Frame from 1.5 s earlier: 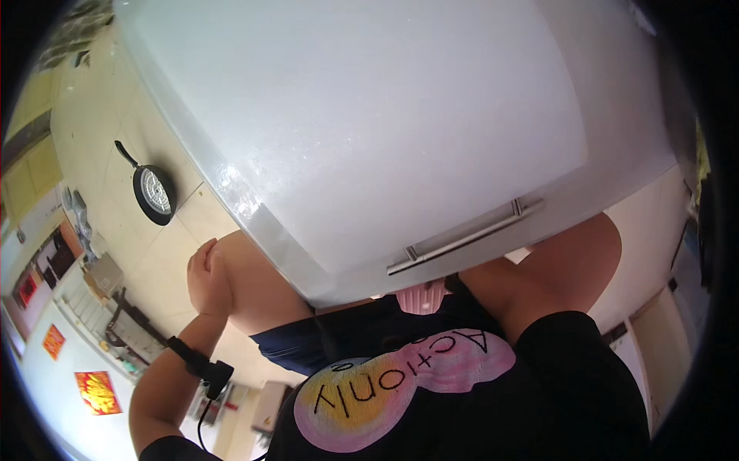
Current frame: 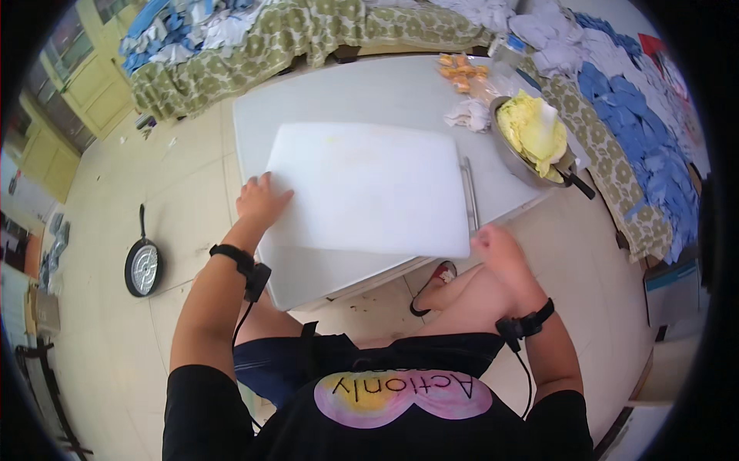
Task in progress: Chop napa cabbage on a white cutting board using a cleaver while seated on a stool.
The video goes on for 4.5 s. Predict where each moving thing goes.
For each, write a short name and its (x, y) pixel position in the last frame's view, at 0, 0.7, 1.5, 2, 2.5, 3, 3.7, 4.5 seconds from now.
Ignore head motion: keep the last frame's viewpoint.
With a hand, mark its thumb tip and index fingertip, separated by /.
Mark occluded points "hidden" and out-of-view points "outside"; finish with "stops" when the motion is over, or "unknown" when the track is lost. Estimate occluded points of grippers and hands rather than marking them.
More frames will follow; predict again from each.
metal bowl of napa cabbage: (531, 141) (537, 141) (528, 130) (379, 81) (304, 97) stops
cleaver with black handle: (563, 173) (563, 173) (563, 173) (563, 173) (563, 173) (359, 86) (398, 162) (402, 168)
left hand: (295, 192)/(277, 169) (292, 213)/(267, 191) (301, 216)/(275, 188) (310, 214)/(289, 196) (300, 203)/(284, 189) (298, 202)/(273, 179) (237, 308)/(203, 286) (274, 378)/(257, 364)
right hand: (480, 233)/(485, 231) (570, 168)/(573, 169) (560, 180)/(550, 179) (419, 110)/(408, 112) (341, 114)/(332, 124) (376, 92)/(371, 91) (425, 203)/(431, 191) (419, 210)/(423, 199)

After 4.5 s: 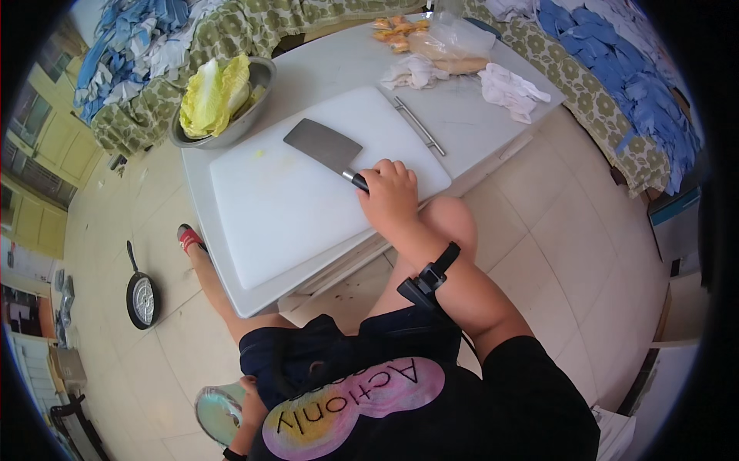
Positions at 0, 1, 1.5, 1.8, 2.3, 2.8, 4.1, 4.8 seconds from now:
cleaver with black handle: (329, 150) (328, 152) (328, 152) (328, 152) (328, 152) (328, 152) (366, 142) (357, 141)
black smartphone: hidden (190, 303) (520, 138) (546, 120) (535, 100) stops
long pale green cabbage leaf: hidden hidden hidden hidden hidden hidden (295, 160) (258, 170)
left hand: (273, 384)/(256, 373) (209, 380)/(216, 329) (404, 229)/(405, 185) (275, 206)/(270, 193) (196, 199)/(185, 191) (239, 94)/(206, 86) (292, 180)/(283, 157) (314, 203)/(300, 170)
right hand: (363, 188)/(364, 175) (274, 306)/(266, 270) (521, 155)/(516, 154) (546, 132)/(552, 134) (540, 137)/(542, 142) (449, 164)/(453, 160) (406, 177)/(409, 159) (394, 179)/(399, 176)

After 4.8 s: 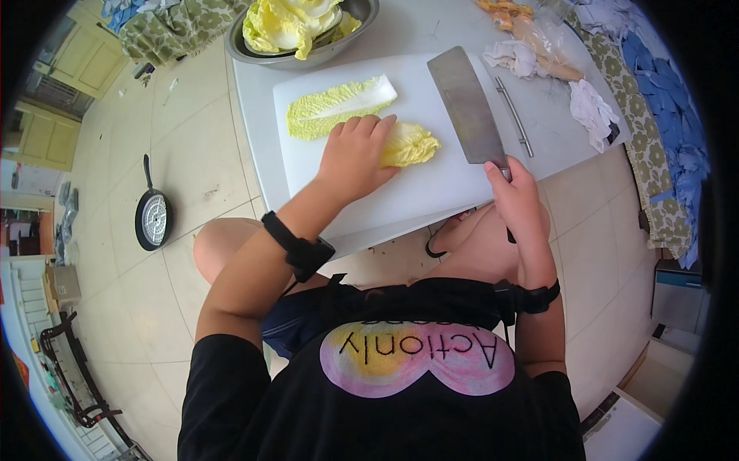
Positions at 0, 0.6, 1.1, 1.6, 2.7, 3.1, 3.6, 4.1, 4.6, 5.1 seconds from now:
cleaver with black handle: (471, 115) (482, 114) (499, 116) (460, 125) (455, 111) stops
long pale green cabbage leaf: (341, 106) (349, 101) (331, 6) (292, 36) stops
small yellow cabbage leaf: hidden hidden hidden hidden hidden (398, 136) (396, 114) (357, 106) hidden hidden
left hand: (396, 159)/(390, 120) (341, 121)/(344, 104) (305, 2)/outside (404, 166)/(386, 117) (378, 141)/(375, 107) (374, 152)/(373, 132) (367, 120)/(361, 105) (330, 117)/(339, 109) (383, 130)/(382, 118) (398, 169)/(389, 124)
right hand: (487, 164)/(488, 159) (490, 162)/(487, 165) (505, 165)/(498, 177) (478, 169)/(475, 181) (421, 156)/(418, 137) (438, 139)/(435, 132) (418, 126)/(421, 102) (388, 137)/(381, 110) (412, 152)/(398, 131) (411, 154)/(405, 128)

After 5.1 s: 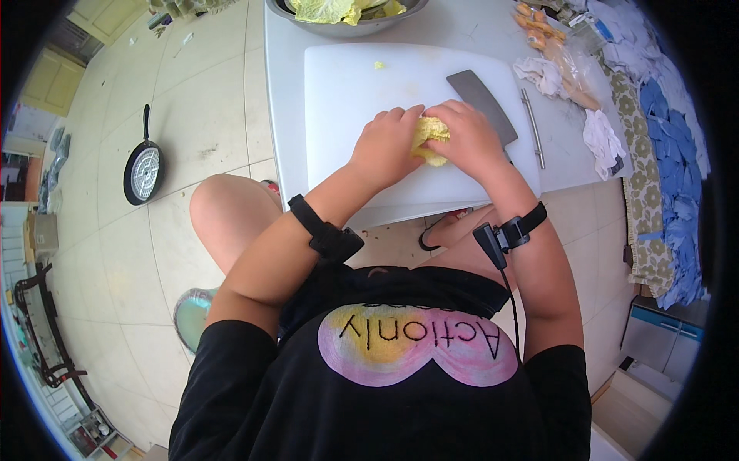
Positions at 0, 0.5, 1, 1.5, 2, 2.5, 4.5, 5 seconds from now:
cleaver with black handle: (487, 112) (487, 112) (488, 113) (486, 94) (462, 108) (469, 95) (450, 110) (451, 108)
bunch of yellow cabbage leaves: (427, 137) (439, 136) (441, 118) (449, 123) (450, 129) (452, 127) (443, 135) (441, 137)
left hand: (417, 155)/(418, 109) (431, 161)/(427, 111) (422, 129)/(428, 92) (446, 122)/(436, 110) (441, 130)/(438, 125) (443, 129)/(440, 127) (429, 128)/(430, 120) (433, 128)/(425, 123)
right hand: (433, 142)/(432, 116) (468, 140)/(481, 104) (503, 147)/(515, 131) (489, 120)/(494, 133) (482, 144)/(488, 152) (489, 137)/(492, 147) (467, 131)/(476, 143) (469, 127)/(484, 139)

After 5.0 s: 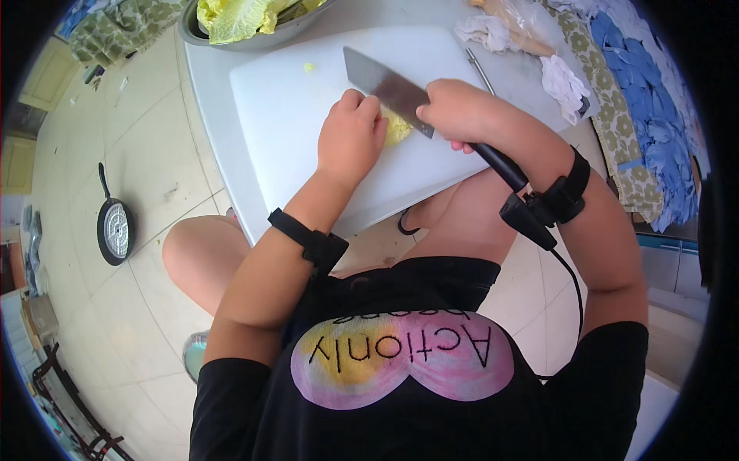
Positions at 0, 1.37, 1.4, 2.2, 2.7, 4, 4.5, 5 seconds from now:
cleaver with black handle: (395, 95) (388, 101) (383, 99) (371, 91) (364, 92) (358, 90) (355, 95) (365, 101)
bunch of yellow cabbage leaves: (393, 126) (386, 124) (386, 123) (390, 111) (394, 105) (379, 119) (393, 104) (391, 107)
left hand: (382, 117)/(372, 115) (370, 124)/(364, 122) (370, 125)/(364, 122) (373, 129)/(367, 125) (370, 129)/(365, 126) (366, 139)/(363, 127) (367, 141)/(362, 128) (361, 143)/(360, 123)
right hand: (420, 108)/(438, 116) (410, 123)/(425, 131) (409, 126)/(423, 134) (396, 117)/(409, 117) (393, 119)/(403, 113) (383, 105)/(395, 102) (385, 129)/(399, 123) (396, 128)/(408, 131)

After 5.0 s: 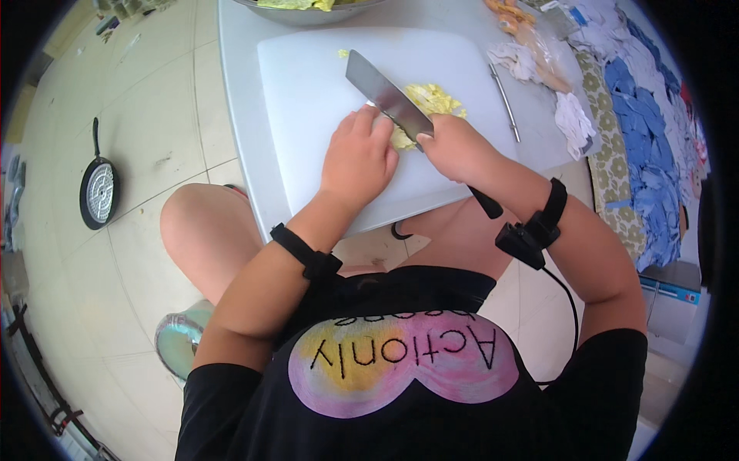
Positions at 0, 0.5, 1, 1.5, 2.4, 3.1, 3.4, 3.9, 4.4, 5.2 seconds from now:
cleaver with black handle: (394, 101) (391, 101) (378, 93) (367, 92) (366, 94) (384, 109) (376, 98) (389, 107) (387, 106) (385, 101)
bunch of yellow cabbage leaves: (420, 113) (415, 115) (421, 107) (406, 112) (403, 117) (417, 113) (414, 111) (423, 114) stops
left hand: (384, 142)/(387, 123) (388, 141)/(386, 125) (384, 143)/(380, 126) (382, 143)/(377, 125) (382, 144)/(377, 124) (389, 147)/(387, 137) (390, 146)/(387, 139) (392, 149)/(388, 141) (392, 148)/(386, 139) (392, 149)/(387, 131)
right hand: (420, 134)/(430, 139) (424, 131)/(437, 138) (409, 124)/(419, 123) (404, 121)/(413, 118) (404, 117)/(415, 116) (425, 136)/(436, 134) (413, 124)/(425, 120) (421, 135)/(433, 135) (422, 139)/(435, 134) (420, 127)/(434, 126)

